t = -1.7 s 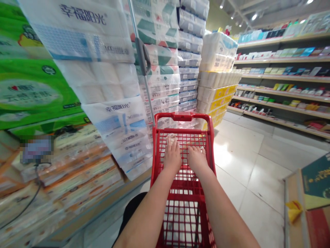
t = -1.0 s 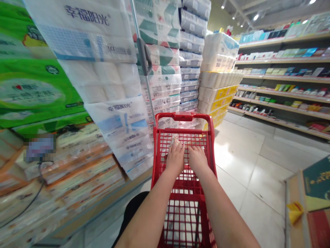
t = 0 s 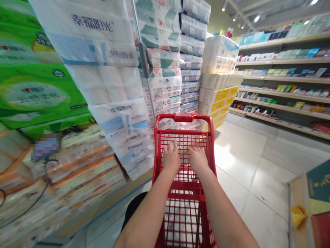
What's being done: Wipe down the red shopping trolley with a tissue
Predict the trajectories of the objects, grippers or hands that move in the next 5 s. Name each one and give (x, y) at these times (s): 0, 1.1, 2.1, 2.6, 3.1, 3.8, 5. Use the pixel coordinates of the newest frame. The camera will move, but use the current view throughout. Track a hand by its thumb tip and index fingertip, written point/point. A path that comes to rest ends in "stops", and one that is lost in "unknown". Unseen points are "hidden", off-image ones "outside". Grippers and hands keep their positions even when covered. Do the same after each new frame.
crumpled white tissue: (173, 144) (180, 161) (174, 160) (169, 163) (195, 162) (184, 163) (184, 168)
left hand: (177, 156)/(179, 144) (190, 190)/(191, 171) (173, 188)/(183, 166) (173, 187)/(180, 167) (172, 184)/(185, 168) (171, 175)/(181, 164) (171, 185)/(177, 175)
right hand: (193, 155)/(189, 149) (197, 157)/(193, 151) (179, 168)/(175, 157) (167, 163)/(168, 157) (196, 165)/(194, 156) (188, 177)/(183, 162) (185, 178)/(179, 169)

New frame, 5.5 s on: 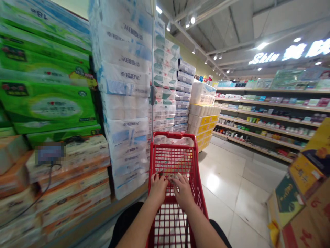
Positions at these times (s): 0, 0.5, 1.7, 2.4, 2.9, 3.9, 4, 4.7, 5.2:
crumpled white tissue: (173, 178) (181, 173) (173, 179) (173, 182) (181, 176) (182, 174) (174, 180) (173, 179) (182, 174)

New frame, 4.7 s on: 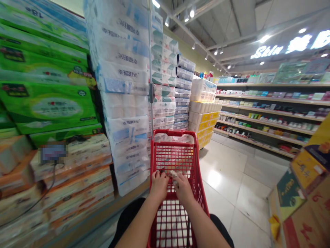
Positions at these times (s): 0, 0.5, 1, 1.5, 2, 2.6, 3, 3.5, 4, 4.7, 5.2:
crumpled white tissue: (174, 176) (183, 171) (184, 171) (177, 174) (182, 175) (178, 177) (171, 184) (181, 176) (175, 177) (176, 175) (175, 179)
right hand: (179, 181)/(173, 177) (181, 180)/(176, 174) (184, 177)/(181, 170) (181, 182)/(174, 175) (182, 179)/(179, 173) (179, 180)/(178, 173) (173, 192)/(169, 178) (186, 180)/(184, 170) (179, 184)/(175, 178) (183, 181)/(180, 172) (181, 184)/(174, 175)

